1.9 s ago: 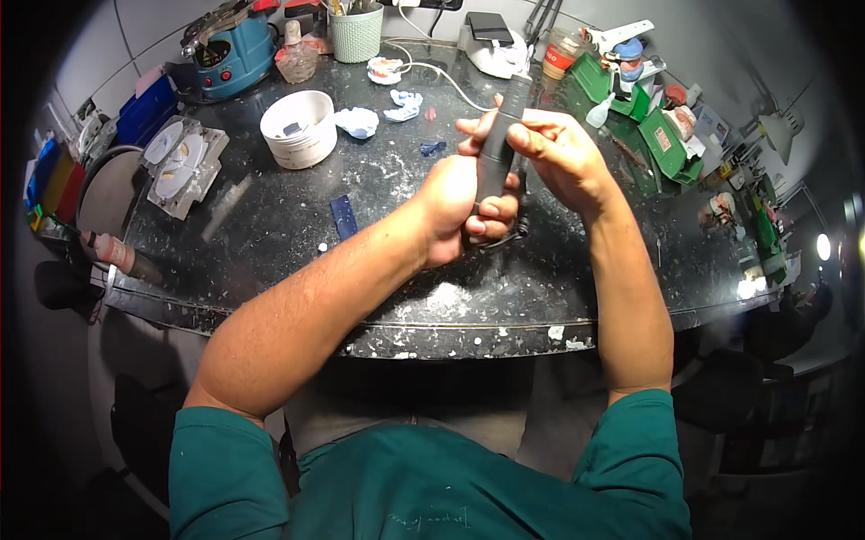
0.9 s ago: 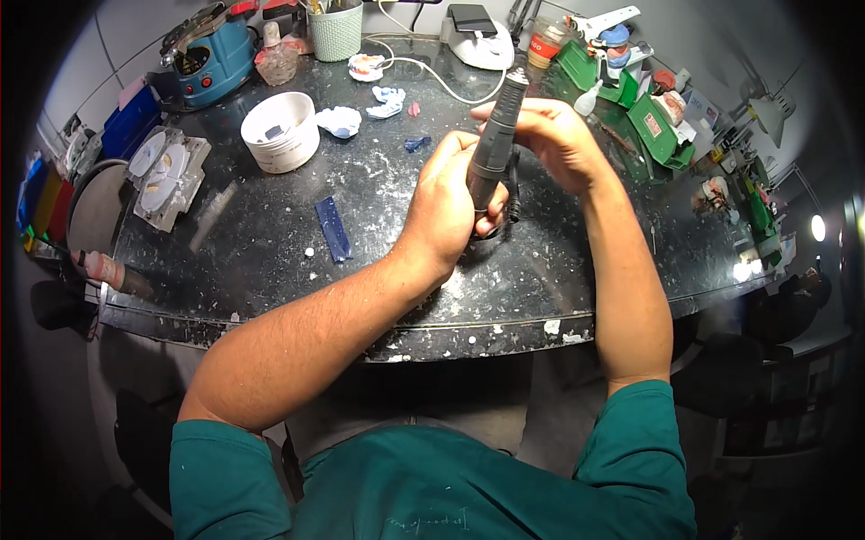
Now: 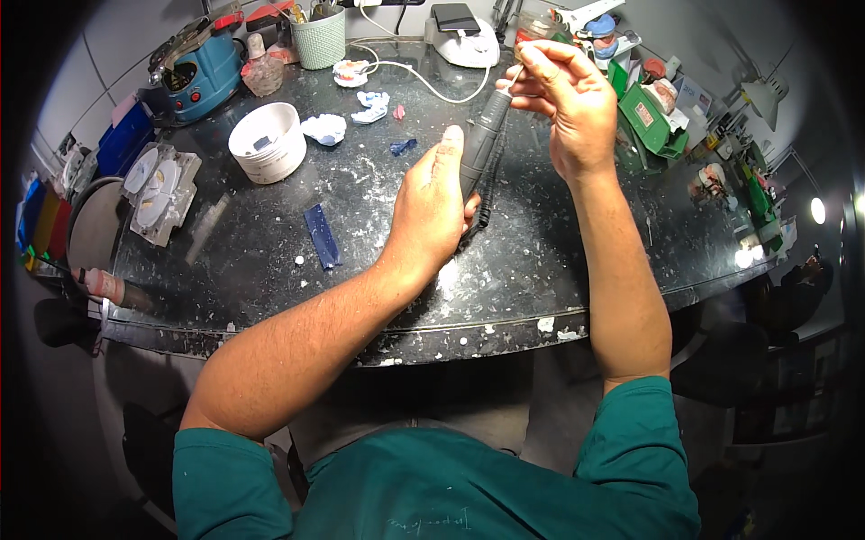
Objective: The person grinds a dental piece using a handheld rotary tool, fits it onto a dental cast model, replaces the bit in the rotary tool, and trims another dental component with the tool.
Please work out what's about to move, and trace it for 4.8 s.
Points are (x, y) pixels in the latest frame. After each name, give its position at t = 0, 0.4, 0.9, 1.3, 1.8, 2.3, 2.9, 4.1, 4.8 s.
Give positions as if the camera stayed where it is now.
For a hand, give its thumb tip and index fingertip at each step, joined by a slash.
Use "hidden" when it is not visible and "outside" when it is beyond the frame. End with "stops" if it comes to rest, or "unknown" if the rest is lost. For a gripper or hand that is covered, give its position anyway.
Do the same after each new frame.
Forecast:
gray handheld rotary tool: (480, 148) (484, 149) (473, 154) (467, 128) (568, 72) (585, 109) (559, 108) stops
thin metal rotary bit: (515, 78) (518, 80) (553, 100) (584, 121) hidden hidden hidden hidden hidden
white plastic tub: (268, 143) (268, 143) (268, 143) (268, 143) (271, 143) (269, 100) stops
pale blue putty lump: (323, 128) (323, 128) (323, 128) (323, 128) (323, 128) (323, 128) (335, 105) (321, 92) (321, 92)
left hand: (454, 131)/(475, 174) (457, 135)/(476, 175) (486, 164)/(473, 163) (472, 149)/(458, 130) (272, 150)/(258, 100) (311, 198)/(299, 178) (327, 128)/(320, 122) (298, 12)/(292, 24) (139, 241)/(186, 146)
right hand: (535, 56)/(524, 46) (534, 57)/(527, 52) (446, 119)/(490, 154) (584, 65)/(551, 165) (566, 60)/(536, 67) (545, 81)/(538, 78) (513, 95)/(512, 88) stops

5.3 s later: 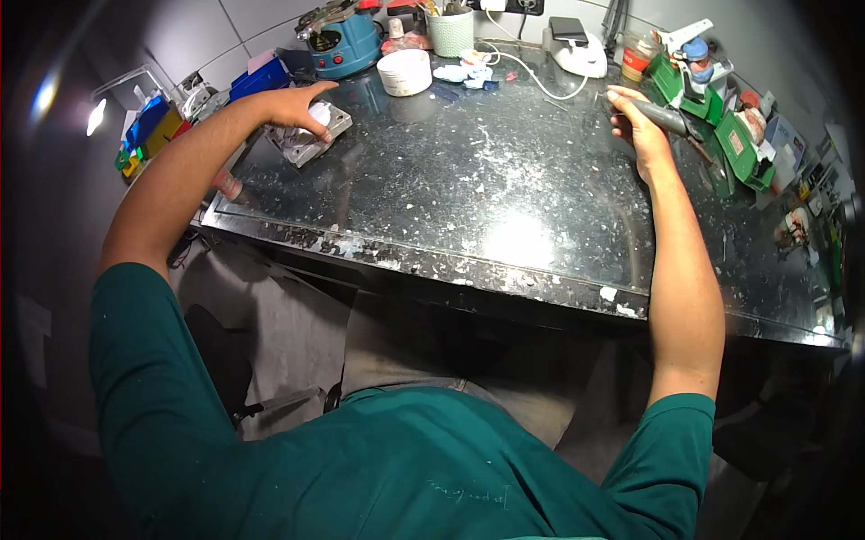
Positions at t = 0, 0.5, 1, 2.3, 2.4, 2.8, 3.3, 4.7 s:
gray handheld rotary tool: (655, 115) (656, 116) (657, 115) (618, 114) stops
metal dental flask with white plaster cast: (309, 132) (433, 163) (491, 185) (503, 191) (501, 190) stops
left hand: (320, 141)/(335, 80) (455, 155)/(432, 129) (402, 357)/(416, 324) (513, 183)/(522, 179) (514, 178)/(520, 175) (514, 178)/(524, 171) (517, 191)/(521, 182) (518, 206)/(530, 192)
right hand: (613, 95)/(609, 90) (612, 100)/(609, 96) (612, 92)/(611, 85) (579, 104)/(579, 93) (577, 105)/(577, 94) (575, 106)/(575, 94) (573, 110)/(572, 98) (572, 114)/(571, 104)

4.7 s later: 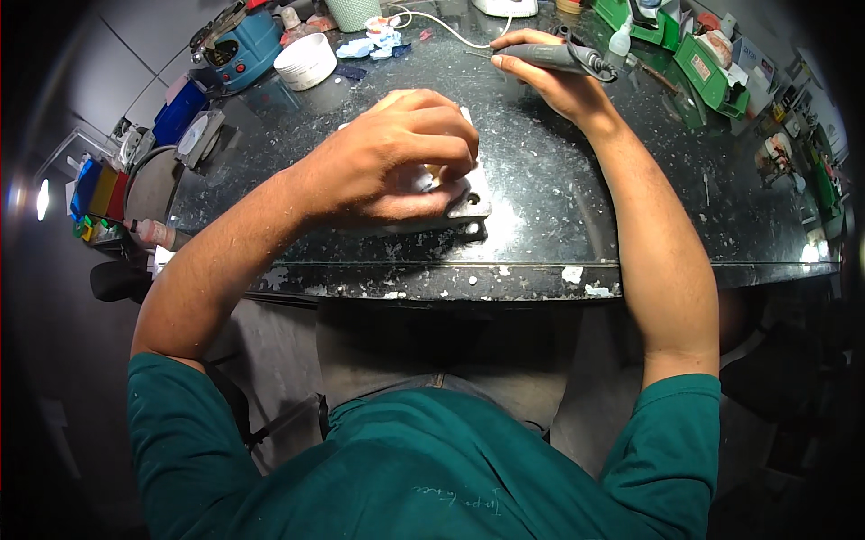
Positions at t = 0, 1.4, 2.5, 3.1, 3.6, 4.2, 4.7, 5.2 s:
gray handheld rotary tool: (549, 57) (550, 56) (562, 41) (479, 97) (493, 91) (491, 69) (476, 98) (460, 92)
thin metal rotary bit: (481, 54) (484, 54) (464, 26) (398, 31) (405, 30) (403, 31) (389, 71) (384, 73)
metal dental flask with white plaster cast: (416, 170) (400, 119) (342, 94) stops
small ivory artificial tooth: hidden hidden (390, 50) (405, 86) (408, 90) (399, 83) (389, 78) (386, 78)
left hand: (440, 191)/(452, 172) (406, 117)/(403, 104) (375, 53)/(383, 47) (399, 103)/(403, 83) (384, 98)/(406, 80) (371, 89)/(396, 72) (363, 89)/(380, 70) (362, 94)/(378, 70)
right hand: (497, 63)/(496, 52) (499, 61)/(498, 49) (503, 29)/(485, 17) (422, 92)/(413, 46) (426, 91)/(421, 39) (430, 71)/(432, 26) (424, 99)/(426, 55) (414, 99)/(425, 56)

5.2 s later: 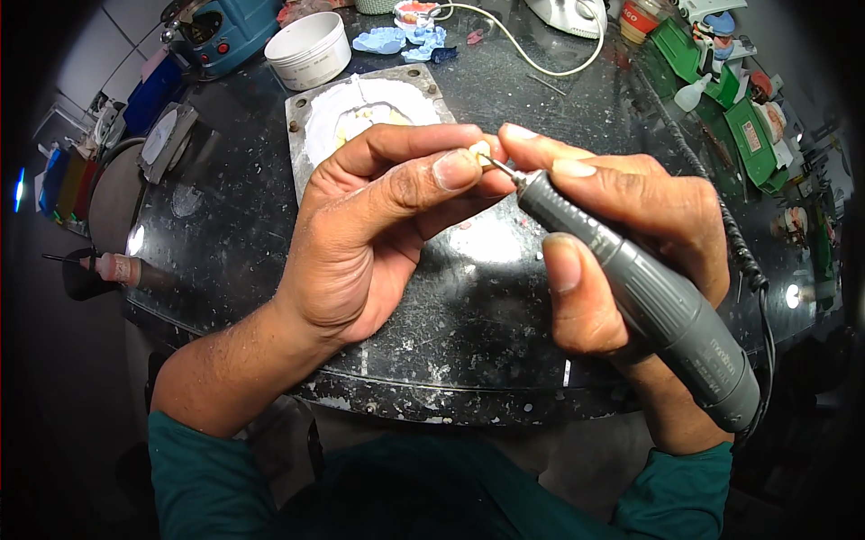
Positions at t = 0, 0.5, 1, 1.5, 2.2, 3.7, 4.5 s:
gray handheld rotary tool: (646, 290) (645, 289) (647, 289) (652, 288) (654, 289) (656, 291) (675, 277)
thin metal rotary bit: (497, 163) (497, 166) (496, 165) (498, 166) (502, 167) (499, 170) (526, 152)
right hand: (548, 239)/(593, 168) (545, 244)/(589, 168) (550, 238)/(589, 173) (545, 236)/(587, 168) (552, 229)/(589, 171) (548, 233)/(586, 169) (571, 221)/(608, 142)

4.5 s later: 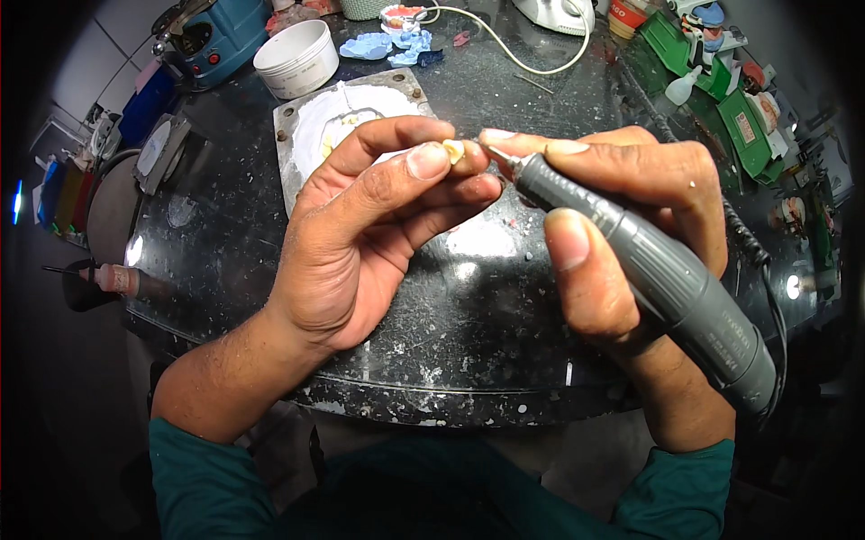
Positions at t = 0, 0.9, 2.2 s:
gray handheld rotary tool: (657, 270) (696, 139) (700, 132)
thin metal rotary bit: (496, 151) (560, 73) (552, 72)
small ivory artificial tooth: (453, 150) (503, 255) (503, 255)
left hand: (404, 163)/(438, 128) (357, 115)/(352, 101) (375, 118)/(369, 112)
right hand: (544, 218)/(581, 136) (646, 91)/(602, 73) (647, 87)/(603, 76)

